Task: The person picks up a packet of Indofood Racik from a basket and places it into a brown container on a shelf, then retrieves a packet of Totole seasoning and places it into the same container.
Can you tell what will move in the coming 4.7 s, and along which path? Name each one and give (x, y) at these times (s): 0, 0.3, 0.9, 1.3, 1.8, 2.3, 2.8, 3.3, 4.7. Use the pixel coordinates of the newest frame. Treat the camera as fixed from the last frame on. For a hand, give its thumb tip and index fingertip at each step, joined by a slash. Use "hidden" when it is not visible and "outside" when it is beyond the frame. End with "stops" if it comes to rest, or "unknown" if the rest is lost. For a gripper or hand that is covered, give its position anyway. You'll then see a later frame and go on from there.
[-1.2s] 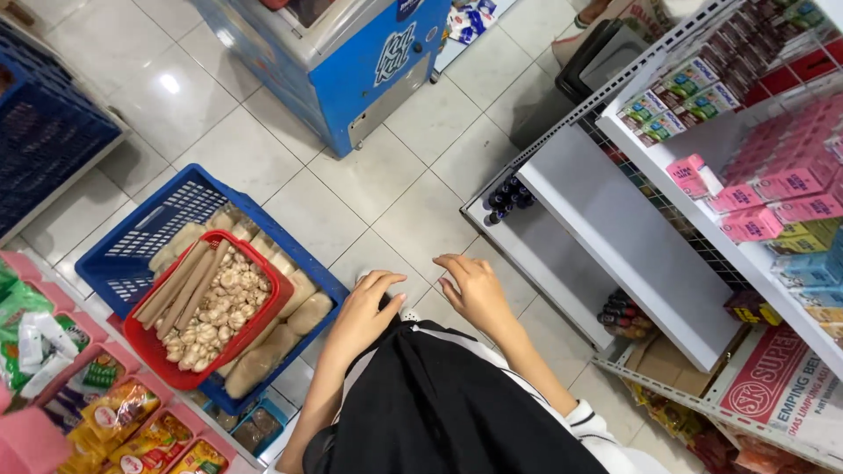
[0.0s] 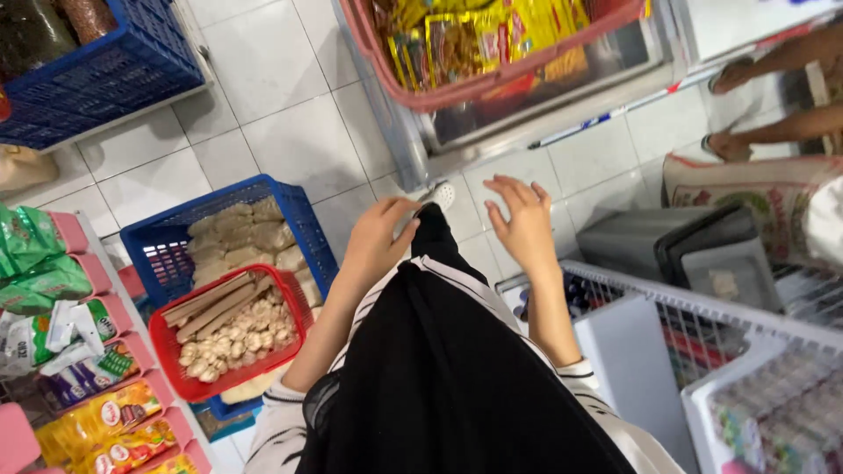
yellow Indofood Racik packet: (472, 46) (472, 46) (472, 46) (494, 39) (507, 11) outside outside outside outside
left hand: (418, 226)/(421, 210) (438, 132)/(443, 119) (446, 122)/(450, 93) (440, 112)/(438, 100) (453, 131)/(459, 95) (320, 263)/(340, 235) (298, 389)/(294, 353) outside outside
right hand: (488, 208)/(488, 188) (501, 98)/(496, 84) (475, 123)/(469, 78) (480, 99)/(478, 89) (457, 104)/(465, 84) (300, 283)/(270, 265) (294, 409)/(246, 415) outside outside

